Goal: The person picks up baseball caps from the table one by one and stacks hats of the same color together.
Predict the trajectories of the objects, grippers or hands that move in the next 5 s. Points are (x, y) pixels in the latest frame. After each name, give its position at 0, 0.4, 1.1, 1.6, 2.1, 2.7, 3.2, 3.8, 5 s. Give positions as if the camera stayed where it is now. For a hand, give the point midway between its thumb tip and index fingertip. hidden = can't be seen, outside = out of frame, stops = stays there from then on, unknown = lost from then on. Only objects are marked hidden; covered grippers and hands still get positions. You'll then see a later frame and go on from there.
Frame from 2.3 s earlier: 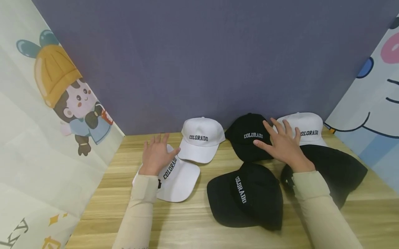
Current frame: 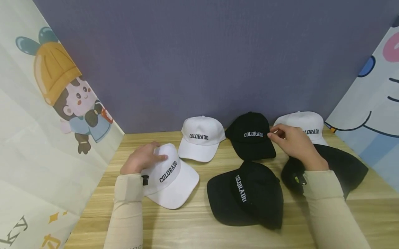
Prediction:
white Colorado baseball cap: (170, 176) (169, 180) (167, 186) (170, 188) (175, 188) (180, 189) stops
left hand: (164, 151) (165, 153) (168, 157) (175, 160) (181, 161) (187, 162) (191, 165) (182, 159) (158, 170)
right hand: (272, 133) (277, 132) (275, 132) (278, 131) (284, 128) (282, 129) (280, 130) stops

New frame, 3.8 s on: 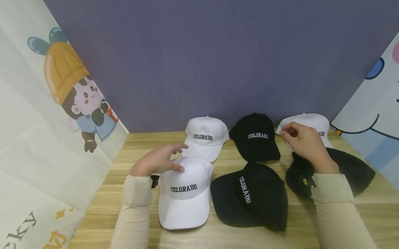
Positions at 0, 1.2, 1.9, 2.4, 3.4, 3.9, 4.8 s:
white Colorado baseball cap: (310, 122) (310, 122) (310, 122) (310, 122) (310, 122) (310, 122) (284, 131)
left hand: (186, 159) (162, 170) stops
right hand: (285, 132) (283, 133) (292, 129) (285, 119) (290, 119) (298, 123) (300, 127)

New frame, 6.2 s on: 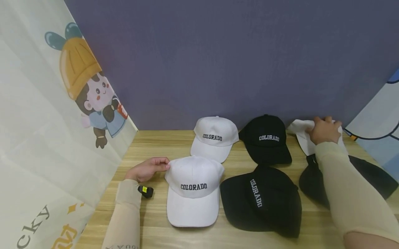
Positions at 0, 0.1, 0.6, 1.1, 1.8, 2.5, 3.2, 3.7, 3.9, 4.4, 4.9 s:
white Colorado baseball cap: (305, 135) (305, 133) (306, 132) (308, 128) (303, 119) (294, 117) (282, 118) (274, 120) (271, 124) (260, 133) (247, 143)
right hand: (316, 124) (317, 123) (319, 118) (321, 114) (321, 103) (311, 100) (300, 99) (293, 103) (291, 107) (279, 118) (261, 127)

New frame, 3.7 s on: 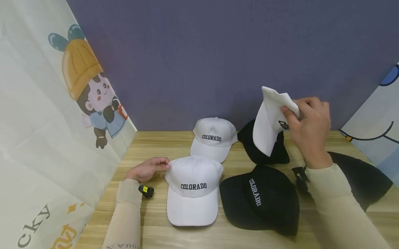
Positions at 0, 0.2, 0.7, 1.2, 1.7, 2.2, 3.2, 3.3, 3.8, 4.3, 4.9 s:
white Colorado baseball cap: (193, 190) (193, 190) (194, 190) (193, 190) (193, 190) (189, 191) (177, 198) (176, 199) (174, 202) (172, 205) (173, 213)
white Colorado baseball cap: (272, 120) (269, 123) (259, 132) (247, 141) (235, 151) (221, 159) (200, 181) (199, 182) (193, 184) (188, 186) (186, 188)
right hand: (290, 104) (289, 108) (276, 118) (260, 127) (247, 134) (231, 140) (202, 158) (200, 159) (191, 158) (181, 161) (177, 164)

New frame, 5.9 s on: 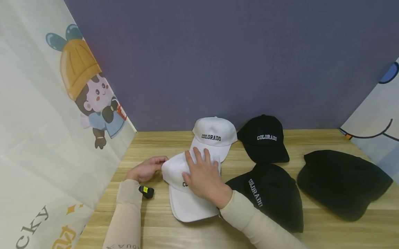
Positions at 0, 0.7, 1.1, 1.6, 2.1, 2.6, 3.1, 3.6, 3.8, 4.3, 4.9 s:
white Colorado baseball cap: (187, 188) (190, 186) (190, 186) (192, 185) (192, 183) stops
left hand: (170, 168) (171, 163) (172, 169) (173, 168) (175, 165) (176, 163) stops
right hand: (185, 162) (190, 164) (190, 167) (192, 170) (193, 169) (194, 169) (196, 167) (214, 153) (217, 154) (224, 159) (223, 158)

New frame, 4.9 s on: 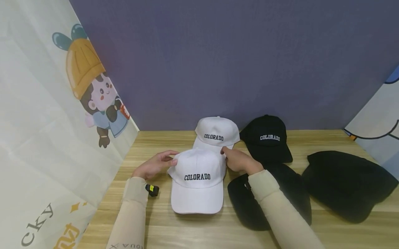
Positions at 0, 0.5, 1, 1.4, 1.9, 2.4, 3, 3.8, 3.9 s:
white Colorado baseball cap: (216, 136) (217, 135) (209, 131) (207, 129) (207, 127) (212, 127) (210, 136) (206, 139) (206, 138)
right hand: (225, 158) (228, 159) (227, 153) (227, 146) (224, 141) stops

